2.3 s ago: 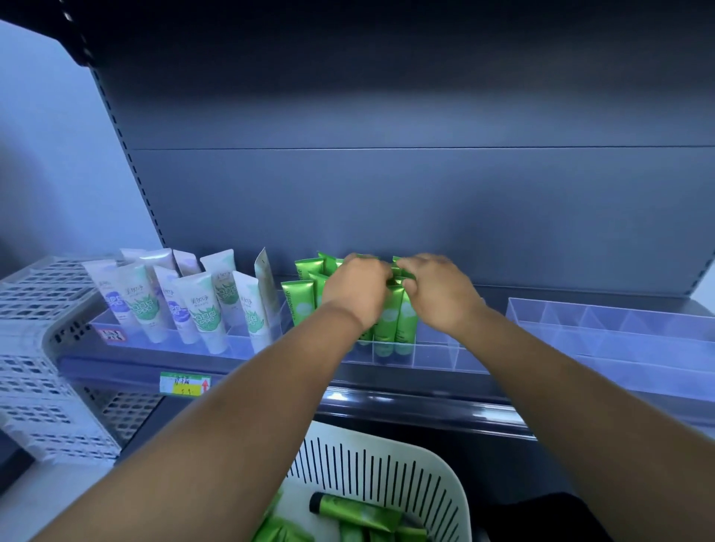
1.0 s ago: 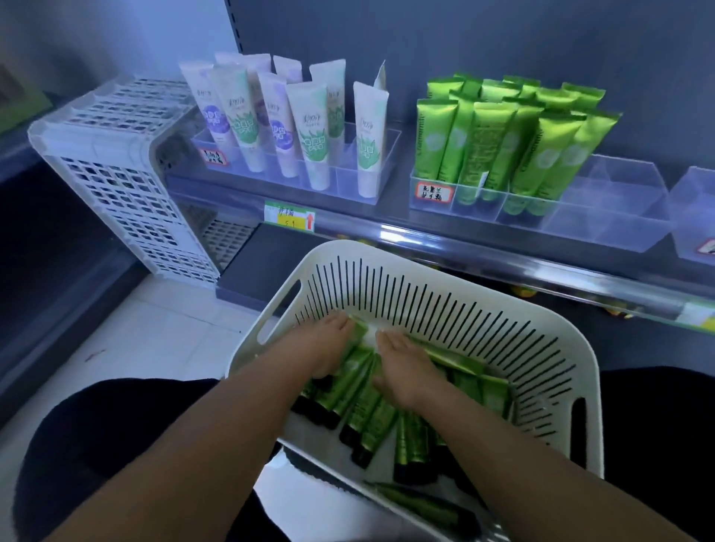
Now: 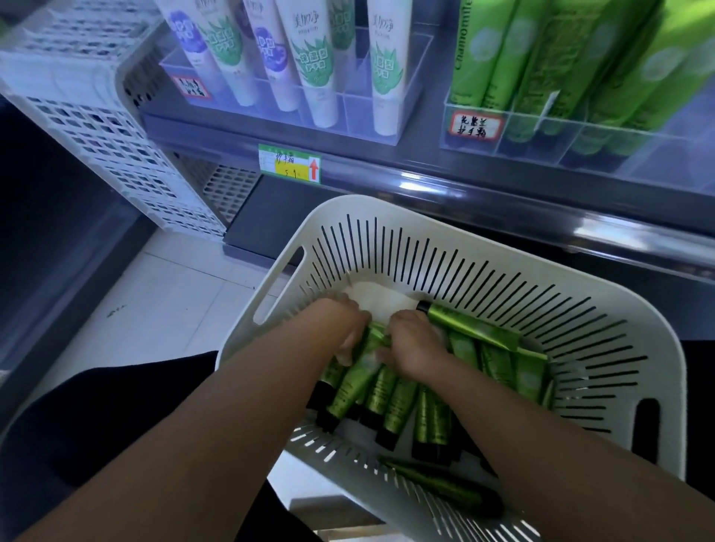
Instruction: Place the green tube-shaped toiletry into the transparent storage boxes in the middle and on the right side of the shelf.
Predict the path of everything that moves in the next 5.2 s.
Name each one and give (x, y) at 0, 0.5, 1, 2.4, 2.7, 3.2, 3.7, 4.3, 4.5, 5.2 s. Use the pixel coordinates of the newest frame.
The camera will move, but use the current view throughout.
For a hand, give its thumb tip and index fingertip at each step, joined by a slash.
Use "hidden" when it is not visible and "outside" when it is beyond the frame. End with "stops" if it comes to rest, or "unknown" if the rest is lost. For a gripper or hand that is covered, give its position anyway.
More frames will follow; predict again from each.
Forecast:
green tube with black cap: (332, 378) (343, 354) (529, 250) outside outside outside stops
green tube with black cap: (355, 378) (388, 351) (628, 260) outside outside stops
green tube with black cap: hidden hidden hidden hidden hidden hidden (365, 369) (365, 369) (365, 369) (357, 383)
left hand: (347, 359)/(361, 314) (361, 304)/(364, 301) (567, 171)/(564, 175) outside outside (709, 64)/outside (435, 285)/(424, 205) (358, 356)/(372, 290) (354, 370)/(377, 302) (376, 333)/(370, 325)
right hand: (370, 346)/(387, 327) (403, 303)/(406, 311) (690, 162)/(661, 188) outside outside outside (461, 282)/(484, 205) (388, 361)/(396, 298) (383, 372)/(390, 307) (401, 342)/(410, 348)

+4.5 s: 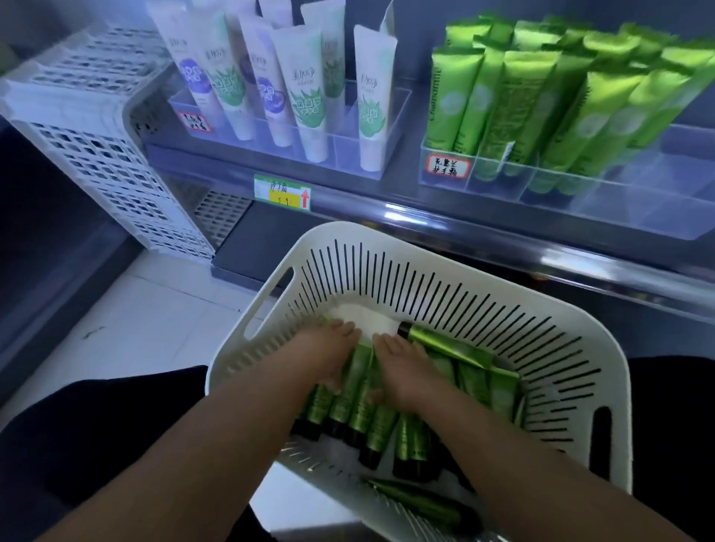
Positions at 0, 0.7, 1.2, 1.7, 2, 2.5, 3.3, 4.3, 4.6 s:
green tube with black cap: (349, 389) (340, 402) (449, 307) outside outside (693, 124) (662, 141) stops
green tube with black cap: (366, 405) (370, 398) (492, 300) outside outside outside (698, 139) stops
left hand: (337, 389)/(361, 323) (359, 352)/(354, 345) (457, 251)/(457, 258) outside outside outside (612, 168)/(631, 55) (327, 374)/(345, 311) (314, 382)/(339, 321)
right hand: (366, 390)/(373, 327) (383, 360)/(391, 366) (529, 261)/(541, 277) outside outside outside (629, 170)/(681, 70) (351, 376)/(361, 318) (335, 385)/(350, 327)

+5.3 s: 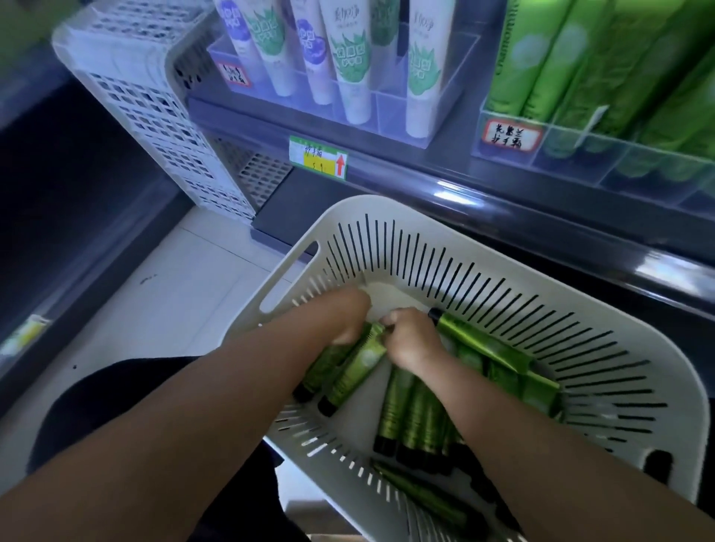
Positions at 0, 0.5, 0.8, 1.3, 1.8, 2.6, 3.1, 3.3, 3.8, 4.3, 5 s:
green tube with black cap: (324, 369) (436, 362) (706, 376) hidden outside outside outside stops
green tube with black cap: (354, 369) (507, 376) outside hidden outside outside stops
green tube with black cap: hidden hidden hidden hidden hidden hidden hidden (392, 404) (392, 404) (375, 391) (358, 378)
left hand: (339, 324)/(351, 314) (443, 294)/(438, 293) (669, 246)/(648, 250) unknown
right hand: (384, 332)/(382, 329) (513, 294)/(513, 311) outside unknown

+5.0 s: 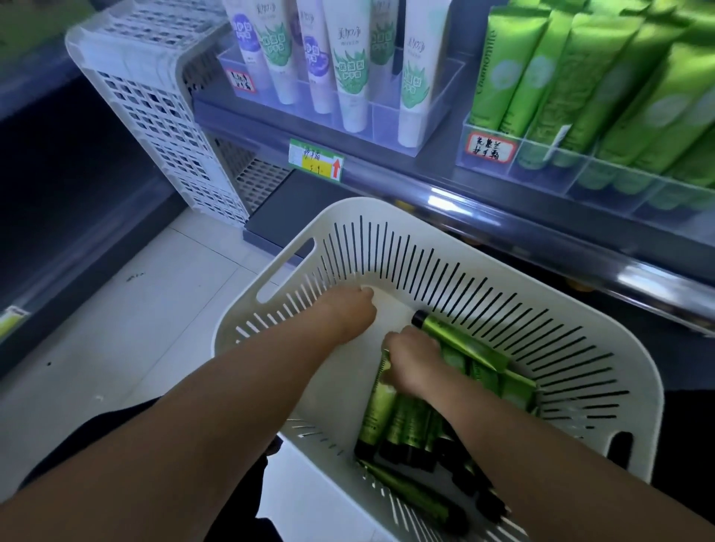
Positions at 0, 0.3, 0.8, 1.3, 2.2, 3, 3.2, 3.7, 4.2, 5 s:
green tube with black cap: (345, 360) (340, 358) (585, 310) outside outside outside stops
green tube with black cap: (378, 408) (397, 395) (659, 315) outside outside outside stops
green tube with black cap: (460, 341) (460, 341) (460, 341) (460, 341) (460, 341) (460, 341) (460, 341) (460, 341) (404, 312) (397, 331)
green tube with black cap: hidden hidden (482, 433) (482, 433) (482, 433) (482, 433) (482, 433) hidden hidden (421, 346)
green tube with black cap: hidden hidden hidden hidden hidden hidden (421, 418) (421, 418) (369, 368) (360, 400)
left hand: (351, 313)/(355, 304) (364, 309)/(365, 302) (581, 217)/(589, 217) outside outside (529, 300)/(530, 196) (468, 333)/(467, 247) (420, 396)/(433, 323) (370, 338)/(399, 294) (377, 337)/(380, 317)
right hand: (387, 373)/(386, 348) (410, 338)/(396, 332) (672, 216)/(662, 228) outside outside (536, 314)/(574, 227) (459, 338)/(490, 274) (434, 397)/(472, 342) (395, 377)/(413, 327) (431, 372)/(436, 320)

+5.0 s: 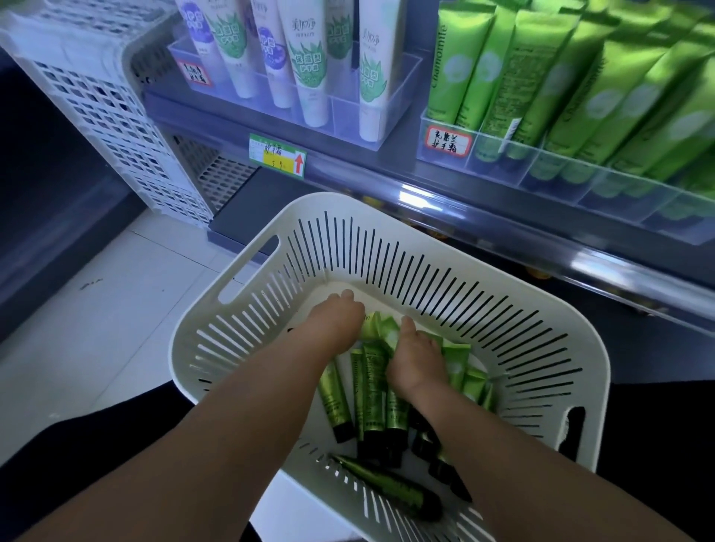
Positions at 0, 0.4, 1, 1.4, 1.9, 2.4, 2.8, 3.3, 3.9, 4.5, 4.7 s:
green tube with black cap: (369, 325) (367, 312) (600, 268) outside outside outside outside outside stops
green tube with black cap: (391, 339) (420, 316) outside outside outside outside outside stops
green tube with black cap: hidden (437, 393) (437, 393) (437, 393) (437, 393) (437, 393) (437, 393) (437, 393) (437, 393) (437, 393) (421, 407)
left hand: (349, 333)/(351, 312) (379, 291)/(382, 271) outside/(709, 208) outside outside outside outside outside (426, 320)/(410, 242) (371, 396)/(383, 326) (374, 405)/(383, 338)
right hand: (402, 364)/(405, 313) (405, 301)/(410, 308) outside outside outside outside outside outside (419, 318)/(447, 261) (391, 404)/(385, 327) (392, 407)/(386, 332)

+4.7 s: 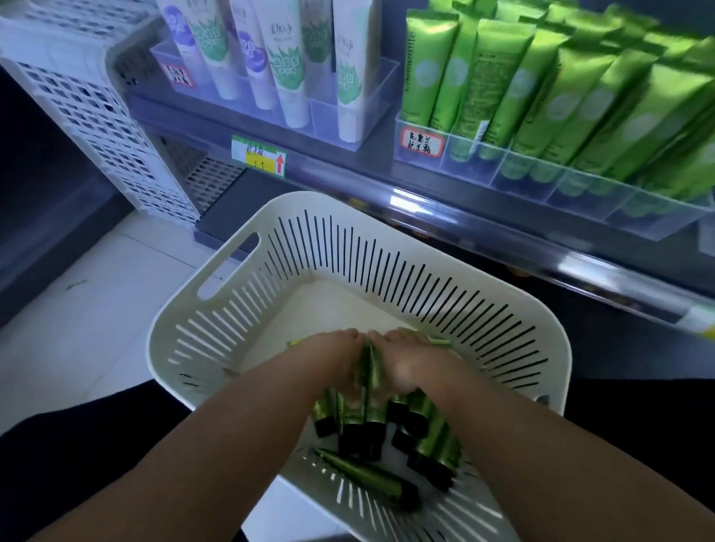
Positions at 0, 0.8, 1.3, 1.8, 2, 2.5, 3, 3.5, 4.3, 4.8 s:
green tube with black cap: (375, 397) (400, 351) outside outside outside outside outside outside hidden hidden
green tube with black cap: (399, 400) (440, 366) outside outside outside outside outside outside hidden hidden
left hand: (355, 400)/(365, 334) (404, 291)/(406, 291) outside outside outside outside outside outside (363, 321)/(347, 261) (346, 406)/(358, 331)
right hand: (372, 401)/(368, 329) (444, 293)/(440, 312) outside outside outside outside outside outside (373, 318)/(379, 263) (369, 416)/(361, 332)

